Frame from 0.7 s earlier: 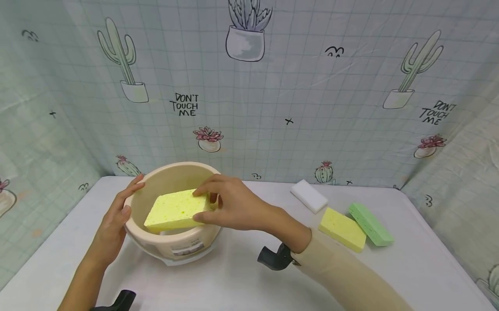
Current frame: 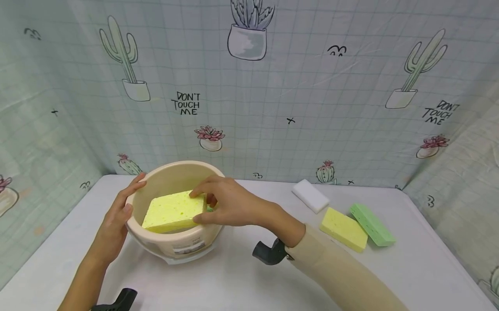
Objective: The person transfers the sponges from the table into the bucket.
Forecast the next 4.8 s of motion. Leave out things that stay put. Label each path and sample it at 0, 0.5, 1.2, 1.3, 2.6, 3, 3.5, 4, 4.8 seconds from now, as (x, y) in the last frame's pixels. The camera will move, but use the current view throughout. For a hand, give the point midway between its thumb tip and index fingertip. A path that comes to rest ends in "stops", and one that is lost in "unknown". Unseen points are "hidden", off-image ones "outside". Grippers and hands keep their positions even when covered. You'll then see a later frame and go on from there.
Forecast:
yellow sponge: (175, 212) (174, 212) (175, 213) (181, 222) stops
right hand: (191, 210) (187, 210) (186, 207) (186, 206) (286, 215) (313, 225) (344, 231) (376, 225) (381, 231)

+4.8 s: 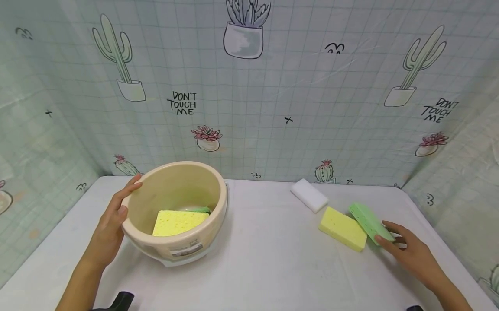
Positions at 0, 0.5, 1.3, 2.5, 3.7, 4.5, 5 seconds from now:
light green sponge: (371, 223) (371, 224) (377, 213) (340, 193) (270, 173) (240, 166) (213, 171)
right hand: (381, 231) (380, 231) (387, 220) (350, 202) (282, 181) (251, 173) (224, 178)

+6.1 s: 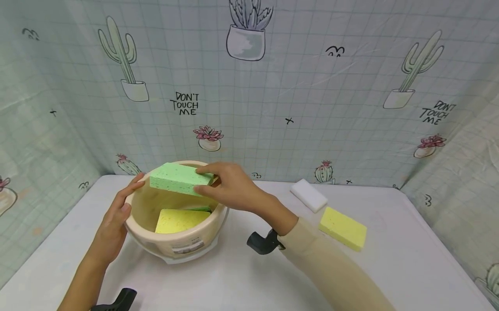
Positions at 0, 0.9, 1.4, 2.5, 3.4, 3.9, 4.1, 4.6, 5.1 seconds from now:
light green sponge: (182, 179) (177, 210) (174, 212) (179, 216) stops
right hand: (193, 183) (187, 206) (184, 210) (187, 194) (206, 186) (238, 182) (250, 184) (277, 188) (297, 189)

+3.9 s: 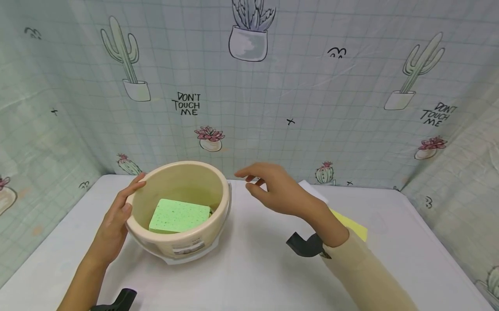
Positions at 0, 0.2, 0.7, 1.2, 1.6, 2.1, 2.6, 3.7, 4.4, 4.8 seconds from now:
right hand: (239, 182) (251, 184) (278, 188) (298, 190) (305, 189) (313, 187) (317, 188) (319, 196) stops

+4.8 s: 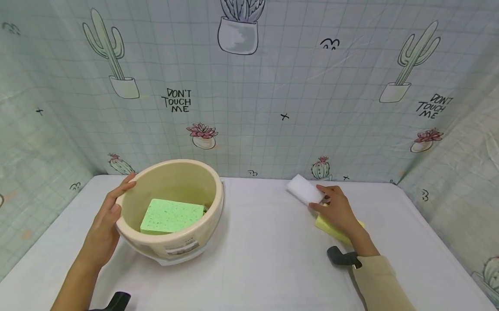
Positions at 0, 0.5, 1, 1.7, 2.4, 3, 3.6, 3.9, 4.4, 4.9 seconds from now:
white sponge: (305, 191) (309, 184) (306, 179) (296, 170) (269, 165) (246, 164) (217, 161) (202, 166) (176, 173) (172, 183)
right hand: (314, 196) (316, 190) (314, 186) (303, 179) (279, 172) (257, 171) (232, 171) (219, 175) (195, 181) (189, 189)

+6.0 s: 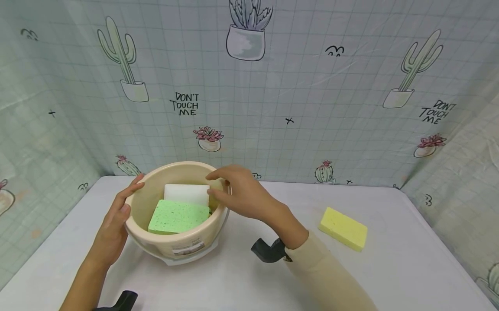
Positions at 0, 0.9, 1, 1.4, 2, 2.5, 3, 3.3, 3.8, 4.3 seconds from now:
right hand: (207, 186) (290, 194) (298, 197) (320, 214) (346, 227) (353, 232) stops

